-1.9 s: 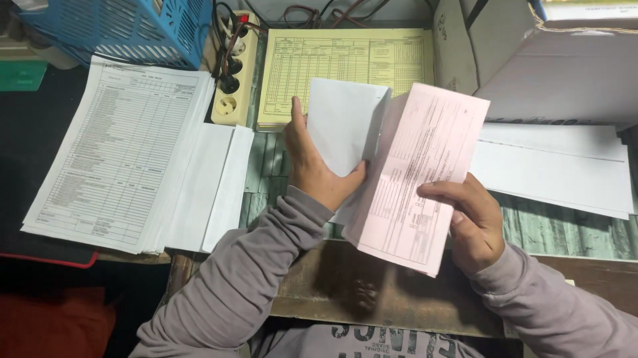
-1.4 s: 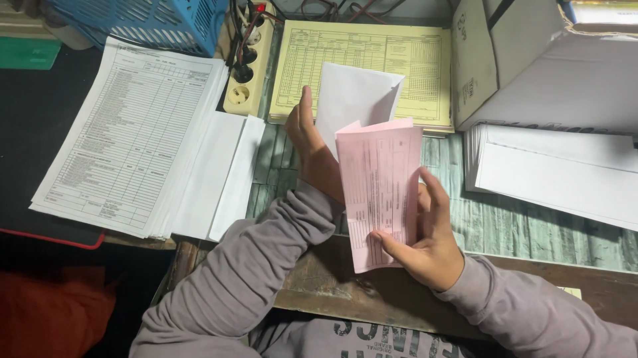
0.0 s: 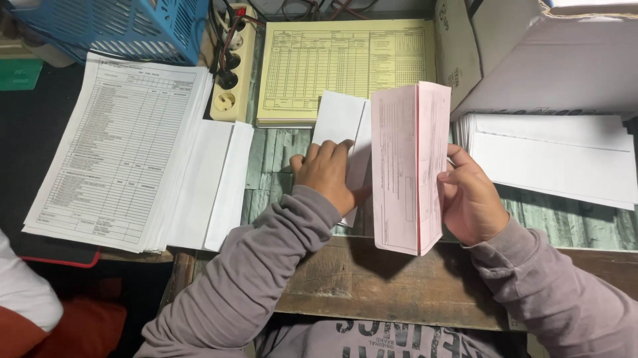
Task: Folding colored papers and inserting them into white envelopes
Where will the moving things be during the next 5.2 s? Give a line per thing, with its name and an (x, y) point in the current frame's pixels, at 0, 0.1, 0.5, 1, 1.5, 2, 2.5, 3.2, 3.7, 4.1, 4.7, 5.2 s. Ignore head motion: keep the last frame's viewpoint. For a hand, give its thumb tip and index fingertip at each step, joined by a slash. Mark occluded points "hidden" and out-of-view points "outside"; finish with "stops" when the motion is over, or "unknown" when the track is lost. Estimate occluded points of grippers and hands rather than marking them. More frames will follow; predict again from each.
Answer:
white envelope: (341, 154) (343, 156) (343, 156) (343, 156) (343, 156) (343, 160) (357, 171) (369, 156) (365, 146) (360, 137) (367, 152) (368, 155)
folded pink paper form: (410, 168) (423, 162) (415, 174) (423, 203) (430, 210) (434, 205) stops
left hand: (376, 188)/(347, 147) (370, 179)/(360, 145) (402, 189)/(402, 171) (394, 208)/(393, 178) (407, 257)/(399, 213) (339, 152)/(308, 105) (341, 151)/(301, 101) (345, 147)/(345, 125) (358, 154)/(343, 123) (343, 144)/(339, 116) (351, 156)/(318, 103) (372, 178)/(326, 96)
right hand: (445, 176)/(438, 152) (449, 168)/(442, 144) (416, 183)/(420, 165) (426, 211)/(423, 176) (391, 179)/(385, 138) (393, 169)/(380, 134) (387, 167)/(379, 144) (403, 186)/(410, 116) (371, 185)/(398, 121) (407, 171)/(402, 128) (378, 177)/(386, 144) (375, 175)/(383, 153)

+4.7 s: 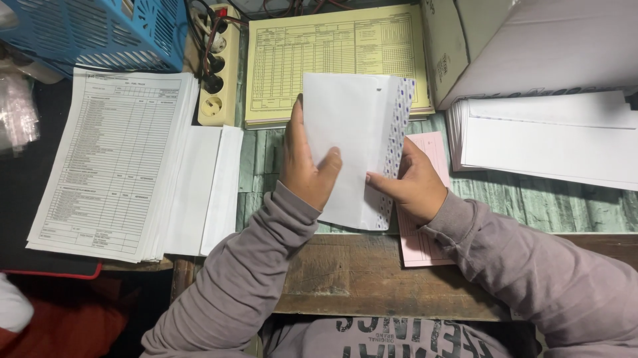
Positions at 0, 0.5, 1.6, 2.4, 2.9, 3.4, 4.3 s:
white envelope: (351, 150) (351, 154) (350, 141) (361, 140) (316, 141) (323, 145) (326, 148)
folded pink paper form: (426, 199) (426, 199) (426, 199) (426, 199) (422, 197) (418, 203) (417, 153)
left hand: (336, 155)/(299, 103) (359, 176)/(304, 96) (355, 176)/(295, 100) (367, 183)/(325, 99) (321, 158)/(296, 91) (322, 155)/(295, 95) (327, 153)/(294, 98)
right hand: (366, 174)/(373, 139) (362, 173)/(369, 150) (381, 178)/(363, 148) (406, 180)/(354, 132) (432, 181)/(391, 152) (426, 194)/(398, 157) (451, 110)/(447, 113)

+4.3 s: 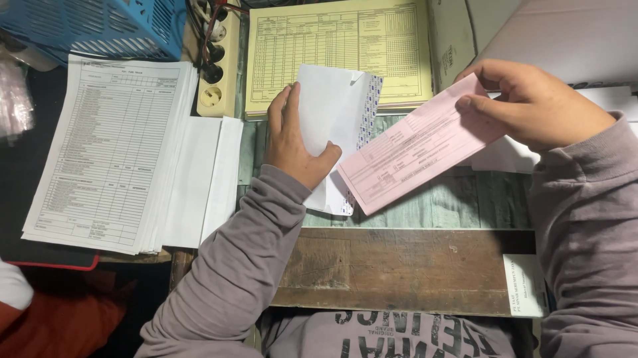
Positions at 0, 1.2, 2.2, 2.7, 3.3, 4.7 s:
white envelope: (329, 139) (320, 122) (322, 129) (321, 128) (312, 125) (326, 129)
folded pink paper form: (423, 145) (399, 110) (378, 122) (383, 119) (391, 115) (403, 119)
left hand: (330, 145)/(297, 87) (333, 137)/(280, 83) (346, 140)/(279, 84) (345, 136)/(277, 83) (339, 133)/(265, 84) (354, 142)/(270, 82)
right hand: (459, 101)/(454, 104) (398, 136)/(409, 104) (388, 147)/(435, 98) (382, 147)/(392, 96) (382, 154)/(411, 77) (409, 116)/(469, 52)

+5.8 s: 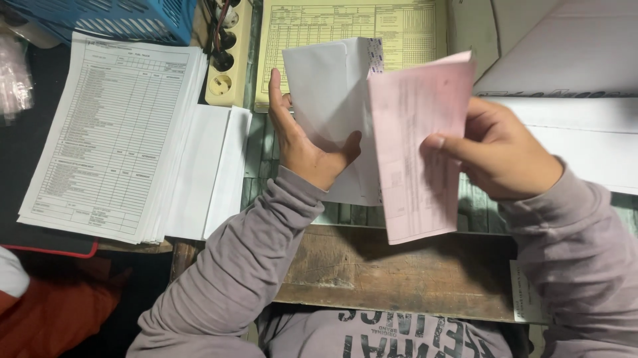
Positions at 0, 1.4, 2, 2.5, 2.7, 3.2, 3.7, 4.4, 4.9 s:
white envelope: (333, 119) (342, 125) (344, 126) (344, 126) (344, 126) (346, 127) (358, 141) (360, 139) (363, 146)
folded pink paper form: (420, 149) (432, 119) (416, 129) (418, 131) (419, 134) (415, 136) (408, 139) (391, 137) hidden
left hand: (361, 134)/(273, 74) (364, 138)/(290, 79) (369, 140)/(290, 79) (371, 145)/(290, 80) (370, 146)/(290, 79) (378, 148)/(293, 81) (341, 131)/(329, 102) (344, 136)/(328, 100) (376, 143)/(333, 103)
right hand: (434, 142)/(419, 120) (446, 119)/(472, 83) (411, 141)/(418, 96) (406, 143)/(418, 95) (408, 140)/(418, 102) (406, 142)/(414, 105) (408, 137)/(444, 67) (399, 150)/(394, 125) (392, 158)/(388, 137)

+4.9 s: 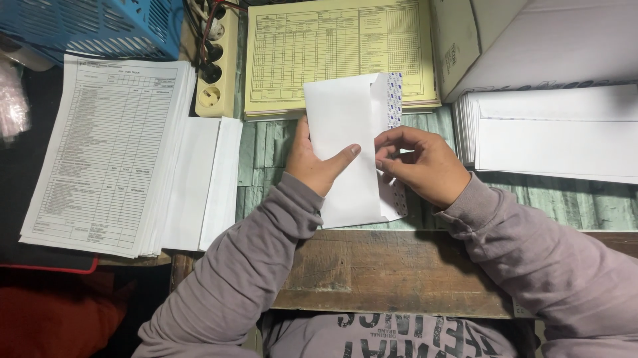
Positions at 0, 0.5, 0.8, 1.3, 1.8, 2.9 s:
white envelope: (351, 150) (365, 191) (365, 190) (364, 192) (357, 189) (361, 216)
left hand: (363, 146)/(319, 109) (370, 175)/(331, 112) (391, 203)/(384, 139) (393, 206)/(383, 144) (374, 196)/(375, 144) (363, 257)/(329, 180)
right hand: (379, 161)/(375, 140) (403, 147)/(413, 100) (410, 151)/(402, 116) (423, 153)/(404, 121) (386, 177)/(379, 164) (376, 182)/(377, 135)

